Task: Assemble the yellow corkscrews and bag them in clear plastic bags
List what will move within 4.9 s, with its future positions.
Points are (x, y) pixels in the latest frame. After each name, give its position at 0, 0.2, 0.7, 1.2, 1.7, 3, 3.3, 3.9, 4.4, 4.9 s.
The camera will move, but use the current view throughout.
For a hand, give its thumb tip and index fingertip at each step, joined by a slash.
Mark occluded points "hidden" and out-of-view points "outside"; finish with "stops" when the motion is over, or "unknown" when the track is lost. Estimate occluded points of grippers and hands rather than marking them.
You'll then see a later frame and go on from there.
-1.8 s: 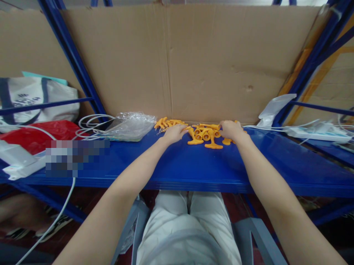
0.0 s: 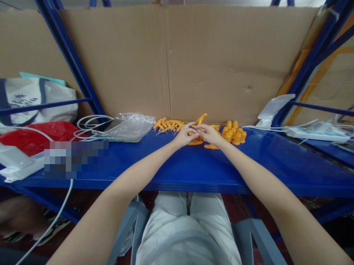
yellow T-handle corkscrew: (200, 120) (198, 120) (170, 117) (171, 120) stops
yellow T-handle corkscrew: (195, 142) (195, 142) (195, 142) (192, 142) (191, 143) (186, 138) (186, 129) hidden hidden hidden
yellow corkscrew sleeve: (191, 133) (191, 133) (191, 133) (190, 132) (190, 133) (192, 124) (192, 128) (198, 132) stops
left hand: (199, 134)/(198, 135) (194, 130)/(195, 131) (173, 124)/(173, 126) (171, 126)/(172, 126) (174, 127)/(172, 122) (188, 131)/(185, 136) (184, 131)/(186, 132) (190, 134)/(191, 136) (192, 133)/(192, 133) (193, 134)/(193, 138)
right hand: (195, 130)/(192, 129) (198, 131)/(192, 125) (196, 139)/(190, 135) (192, 143)/(191, 142) (193, 145)/(187, 141) (187, 142)/(184, 143) (194, 130)/(192, 127) (194, 133)/(197, 136) (196, 126)/(200, 132) (196, 129)/(200, 133)

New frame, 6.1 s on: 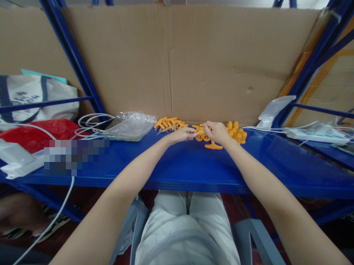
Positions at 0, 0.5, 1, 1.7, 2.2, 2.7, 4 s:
yellow corkscrew sleeve: (201, 131) (201, 131) (204, 133) (223, 128) (226, 130) (224, 129) hidden
left hand: (197, 135)/(194, 140) (195, 134)/(195, 137) (190, 134)/(189, 136) (188, 134)/(187, 136) (189, 135)/(187, 137) (189, 136)/(188, 137) (188, 134)/(190, 135)
right hand: (203, 125)/(205, 131) (201, 126)/(204, 134) (200, 136)/(201, 135) (218, 134)/(220, 133) (224, 136)/(226, 138) (223, 134)/(222, 134) (209, 129)/(207, 126)

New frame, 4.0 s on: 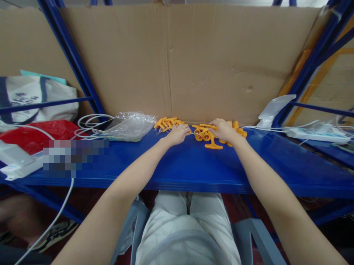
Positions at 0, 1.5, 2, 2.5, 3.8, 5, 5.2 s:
yellow T-handle corkscrew: (189, 132) (205, 121) (203, 122) (202, 122) (171, 119) stops
left hand: (188, 133)/(190, 135) (197, 134)/(197, 136) (196, 134)/(194, 136) (197, 136)/(195, 135) (173, 127)/(172, 127) (177, 128)/(178, 122) (178, 129)/(179, 124)
right hand: (209, 128)/(207, 126) (198, 131)/(193, 132) (198, 133)/(191, 132) (199, 133)/(191, 131) (199, 138)/(194, 139) (200, 138)/(194, 138) (201, 135)/(196, 136)

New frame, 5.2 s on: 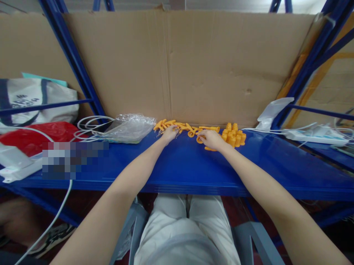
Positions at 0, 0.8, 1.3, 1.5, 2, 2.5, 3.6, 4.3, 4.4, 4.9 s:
yellow T-handle corkscrew: hidden (190, 124) (188, 129) (191, 130) (190, 133) (188, 125) (189, 134) (188, 137) (188, 137) (184, 140)
yellow corkscrew sleeve: (200, 139) (203, 124) (198, 131) (198, 133) stops
left hand: (177, 131)/(179, 126) (190, 135)/(190, 123) (185, 132)/(188, 133) (188, 134)/(189, 134) (189, 135)/(189, 136) (191, 133)/(191, 134) (185, 135)/(185, 136) (199, 144)/(184, 142) (200, 143)/(184, 143) (197, 134)/(185, 144)
right hand: (200, 137)/(195, 138) (204, 121)/(205, 122) (201, 127)/(200, 131) (195, 129)/(200, 135) (192, 135)/(197, 138) (194, 138)/(204, 142) (193, 138)/(194, 135) (196, 131)/(193, 133) (197, 131)/(194, 133) (198, 136)/(193, 133)

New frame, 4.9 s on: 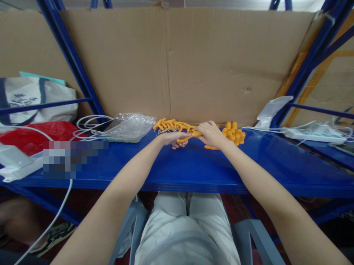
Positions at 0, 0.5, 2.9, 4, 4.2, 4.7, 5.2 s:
yellow T-handle corkscrew: (184, 139) (181, 139) (183, 138) (191, 131) (188, 136) (192, 135) (185, 121)
yellow corkscrew sleeve: (196, 133) (194, 136) (244, 142) stops
left hand: (196, 132)/(184, 143) (194, 135)/(181, 140) (192, 139)/(178, 145) (193, 133)/(192, 129) (189, 130)/(191, 126) (199, 138)/(203, 134) (185, 128)/(188, 126)
right hand: (197, 135)/(193, 132) (193, 138)/(191, 135) (248, 129)/(246, 128) (197, 133)/(195, 133) (197, 132)/(197, 132) (195, 134)/(195, 134) (197, 135)/(191, 134)

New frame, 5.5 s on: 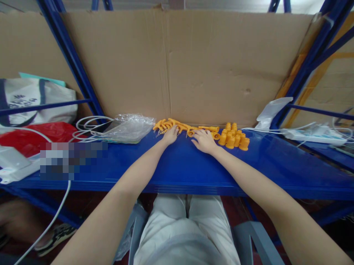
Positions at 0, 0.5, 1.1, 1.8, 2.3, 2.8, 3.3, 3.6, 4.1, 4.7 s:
yellow corkscrew with sleeve: (191, 132) (191, 132) (191, 132) (195, 134) (201, 123) (200, 122) (199, 123) (197, 125) (190, 132) (197, 131)
left hand: (178, 129)/(179, 126) (177, 128)/(175, 123) (177, 131)/(179, 131) (180, 136)/(179, 132) (181, 136)/(181, 131) (186, 138)/(187, 136) (188, 138)/(187, 134) (187, 136)/(187, 128) (185, 133)/(190, 132) (189, 133)/(190, 132)
right hand: (192, 139)/(189, 136) (190, 141)/(188, 135) (191, 140)/(192, 134) (193, 140)/(193, 135) (198, 133)/(196, 124) (202, 127)/(197, 121) (201, 129)/(196, 122) (200, 130)/(194, 125) (192, 137)/(186, 133) (199, 126)/(201, 126)

